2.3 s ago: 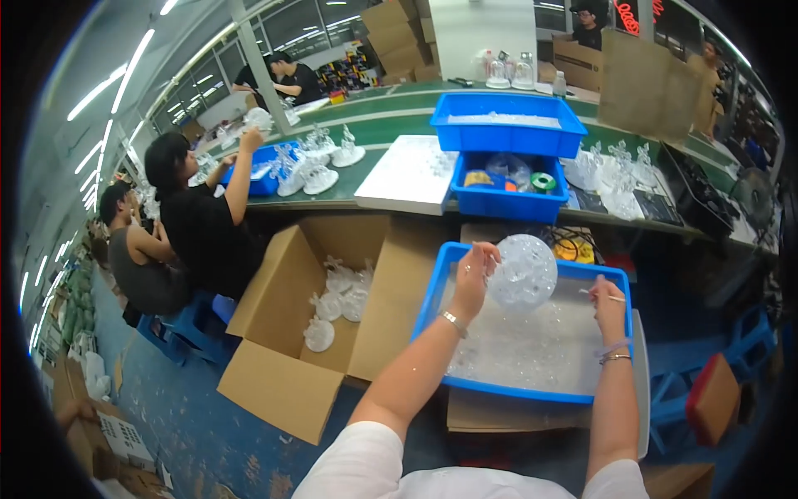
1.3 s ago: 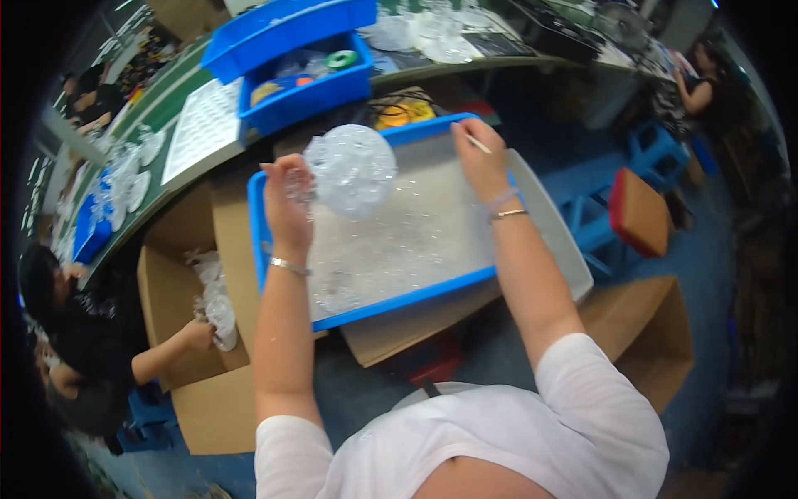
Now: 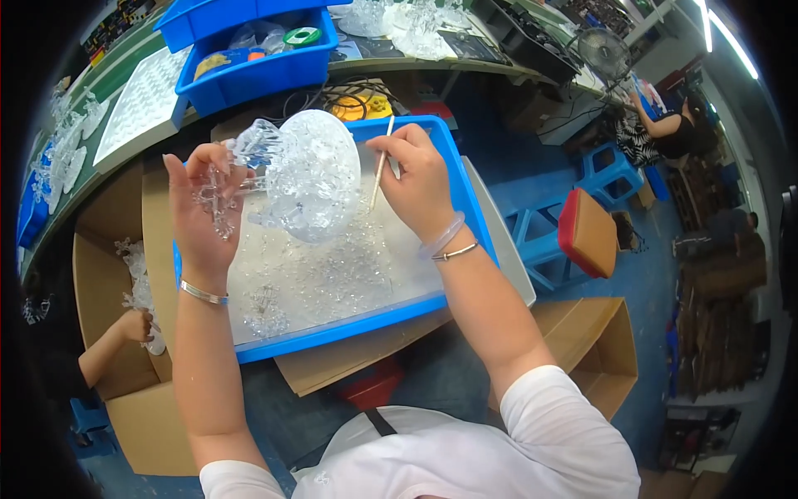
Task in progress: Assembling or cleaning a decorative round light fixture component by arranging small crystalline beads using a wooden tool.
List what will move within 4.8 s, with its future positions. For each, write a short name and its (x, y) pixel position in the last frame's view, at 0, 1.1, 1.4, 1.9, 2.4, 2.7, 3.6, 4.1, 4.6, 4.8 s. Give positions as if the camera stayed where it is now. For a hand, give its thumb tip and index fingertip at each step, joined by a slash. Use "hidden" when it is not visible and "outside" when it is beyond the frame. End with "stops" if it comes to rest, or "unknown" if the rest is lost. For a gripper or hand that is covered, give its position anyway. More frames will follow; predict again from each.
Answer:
clear crystal figurine with round base: (289, 176) (344, 260) (352, 238) (247, 194) (272, 174) (273, 175) (279, 179) (271, 177) stops
thin wooden stick: (382, 162) hidden hidden (362, 138) (401, 134) (401, 132) (400, 145) (394, 147) (368, 166) (376, 159)
left hand: (167, 156)/(219, 173) (245, 162)/(276, 207) (247, 157)/(274, 195) (155, 164)/(181, 182) (185, 144)/(234, 156) unknown
right hand: (382, 157)/(373, 144) (332, 244)/(285, 250) (311, 220)/(295, 192) (356, 146)/(363, 156) (409, 104)/(382, 129) (407, 102)/(382, 130) (392, 112)/(379, 152) (393, 112)/(377, 153) (356, 134)/(352, 173) (361, 131)/(356, 169)

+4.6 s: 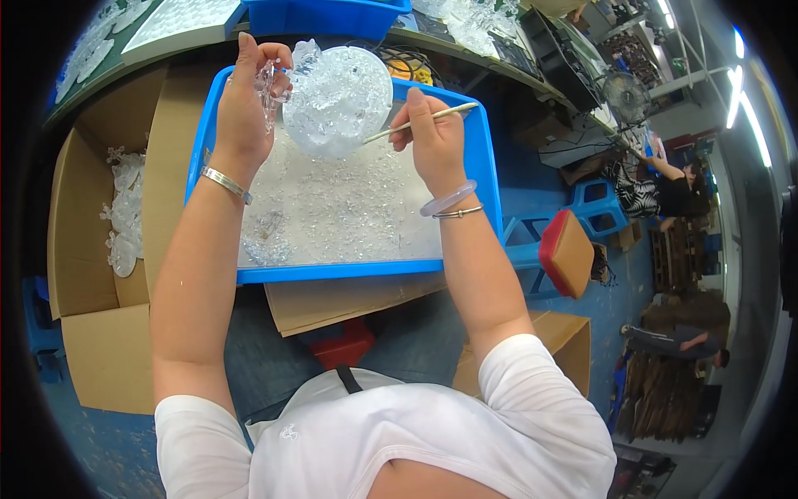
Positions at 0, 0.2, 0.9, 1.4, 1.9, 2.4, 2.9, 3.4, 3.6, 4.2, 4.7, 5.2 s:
clear crystal figurine with round base: (327, 100) (326, 100) (318, 98) (315, 96) (317, 94) (315, 93) (320, 80) (342, 78) (359, 81) (339, 95) stops
thin wooden stick: (420, 122) (430, 119) (418, 123) (398, 124) (389, 129) (399, 127) (399, 121) (421, 117) (436, 115) (464, 100) (445, 111) (440, 112)
left hand: (242, 37)/(290, 63) (245, 38)/(290, 67) (234, 37)/(280, 61) (229, 38)/(277, 59) (227, 41)/(272, 62) (222, 43)/(266, 60) (217, 44)/(256, 50) (293, 43)/(296, 37) (316, 48)/(311, 40) (345, 102)/(335, 83) stops
right hand: (421, 90)/(401, 125) (427, 89)/(406, 122) (414, 94)/(394, 124) (387, 100)/(375, 128) (371, 109)/(364, 134) (381, 107)/(371, 130) (383, 100)/(362, 98) (401, 92)/(382, 84) (419, 88)/(397, 82) (477, 78)/(442, 78) (461, 80)/(427, 106) (455, 82)/(423, 108)

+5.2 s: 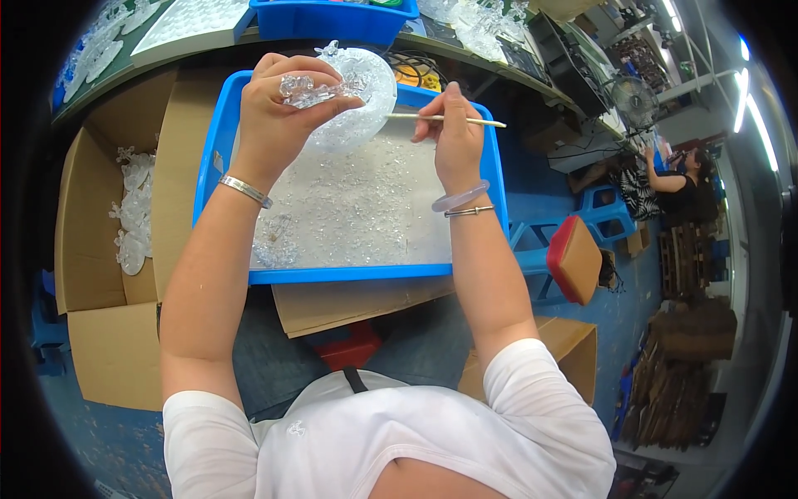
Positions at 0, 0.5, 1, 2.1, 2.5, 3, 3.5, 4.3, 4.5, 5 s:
clear crystal figurine with round base: (343, 97) (343, 99) (333, 86) (316, 71) (322, 81) (315, 78) (328, 82) (334, 79) (365, 115) (418, 167)
thin wooden stick: (446, 119) (441, 123) (414, 130) (405, 128) (387, 143) (414, 125) (384, 147) (462, 109) (427, 139) (477, 165)
left hand: (354, 106)/(340, 86) (354, 107)/(341, 88) (345, 89)/(329, 75) (321, 65)/(300, 52) (326, 71)/(306, 62) (319, 65)/(296, 66) (323, 68)/(305, 64) (359, 110)/(351, 85) (394, 139)/(423, 43) (408, 184)/(475, 118)
right hand: (462, 88)/(429, 114) (451, 89)/(423, 119) (412, 99)/(390, 129) (392, 104)/(376, 126) (386, 115)/(369, 137) (403, 101)/(386, 113) (349, 144)/(345, 138) (440, 101)/(441, 78) (408, 142)/(412, 115) (442, 165)/(445, 160)

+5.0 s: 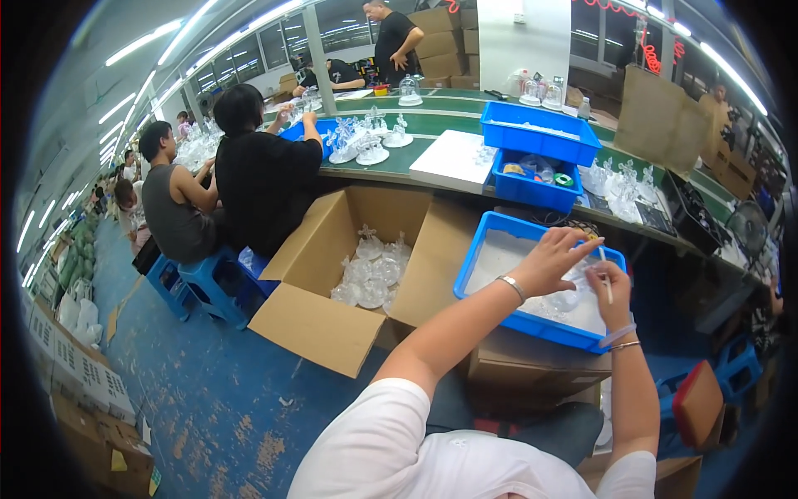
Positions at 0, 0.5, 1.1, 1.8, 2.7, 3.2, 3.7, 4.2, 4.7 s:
clear crystal figurine with round base: (576, 272) (614, 296) (615, 303) (621, 300) (596, 303) (593, 303) (604, 298) (694, 288) (652, 361)
thin wooden stick: (606, 274) (649, 294) (651, 309) (655, 303) (632, 315) (631, 314) (636, 313) (713, 311) (652, 364)
left hand: (571, 281)/(597, 239) (520, 290)/(525, 268) (519, 288)/(521, 277) (516, 288)/(517, 287) (514, 292)/(515, 292) (510, 287)/(510, 286) (511, 290)/(512, 288) (503, 322)/(516, 309) (478, 321)/(489, 313)
right hand: (588, 274)/(590, 273) (636, 286)/(638, 292) (639, 296)/(641, 300) (645, 293)/(645, 293) (623, 300)/(623, 302) (621, 299)/(621, 302) (629, 296)/(629, 297) (707, 291)/(705, 292) (646, 358)/(648, 361)

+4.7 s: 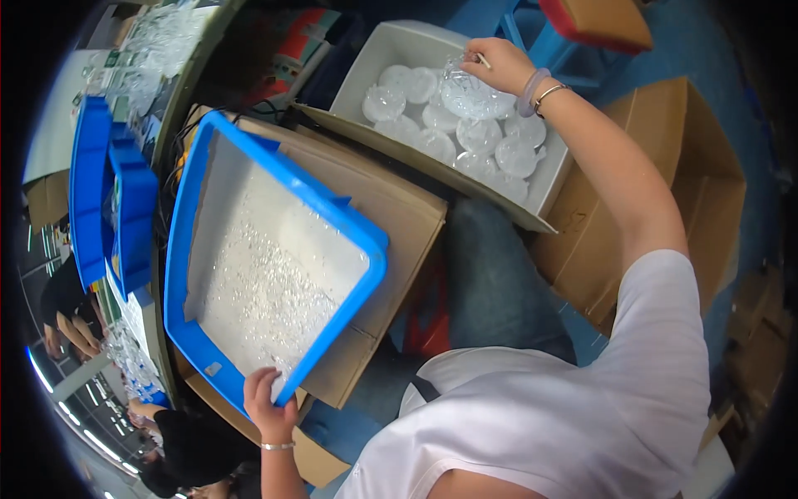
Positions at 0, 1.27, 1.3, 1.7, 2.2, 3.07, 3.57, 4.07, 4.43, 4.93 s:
clear crystal figurine with round base: (474, 90) (388, 59) (388, 58) (387, 64) (384, 68) (398, 72) hidden hidden hidden hidden
clear crystal figurine with round base: (170, 45) (170, 45) (170, 45) (170, 45) (170, 45) (170, 45) (170, 45) (170, 45) (170, 45) (197, 7)
thin wooden stick: (481, 59) hidden hidden (402, 63) (387, 60) (353, 104) (291, 205) (217, 78) (197, 43) (172, 36)
left hand: (286, 394)/(278, 377) (302, 450)/(284, 436) (303, 449)/(286, 436) (312, 463)/(294, 451) (317, 479)/(297, 467) (298, 391)/(293, 383) (280, 385)/(267, 373) outside (285, 481)/(287, 471) outside
right hand: (463, 65)/(471, 61) (395, 47)/(399, 51) (397, 48)/(400, 51) (396, 59)/(398, 59) (382, 58)/(383, 56) (493, 104)/(492, 102) (275, 217)/(286, 215) (203, 98)/(212, 100) (187, 54)/(189, 47) (204, 6)/outside

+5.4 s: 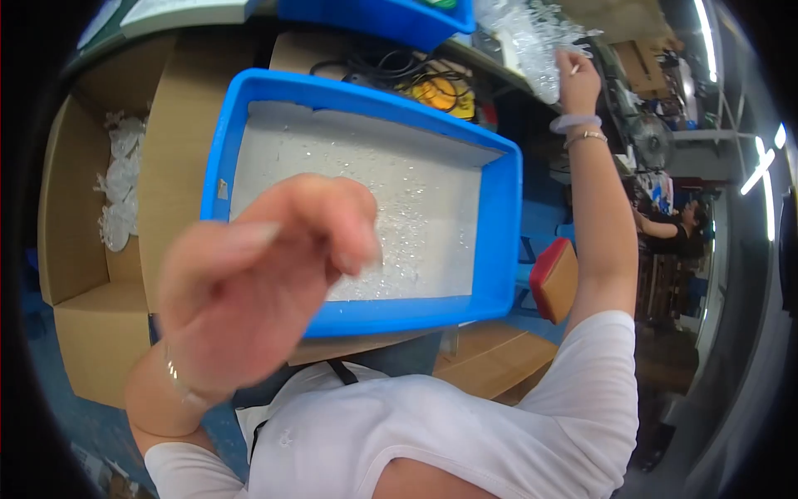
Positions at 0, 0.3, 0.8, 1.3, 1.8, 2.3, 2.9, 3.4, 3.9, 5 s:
clear crystal figurine with round base: (545, 56) (496, 145) (448, 333) (413, 355) (408, 380) (406, 298) (392, 201) (361, 222) (372, 202) (360, 204)
thin wooden stick: (575, 69) (522, 206) (472, 347) (427, 393) (508, 380) (524, 243) (512, 179) (487, 170) (481, 161) (480, 181)
left hand: (252, 226)/(323, 273) (393, 264)/(395, 177) (411, 345)/(437, 264) (419, 333)/(385, 272) (435, 340)/(434, 293) (431, 267)/(438, 223) (419, 159)/(422, 130) (404, 174)/(424, 131) (387, 161)/(402, 119) (364, 128)/(349, 125)
right hand: (555, 50)/(558, 57) (503, 165)/(511, 164) (437, 348)/(453, 350) (407, 380)/(421, 384) (465, 386)/(481, 387) (478, 255)/(496, 244) (526, 164)/(507, 153) (481, 146)/(466, 146) (494, 141)/(469, 133) (482, 149)/(465, 172)

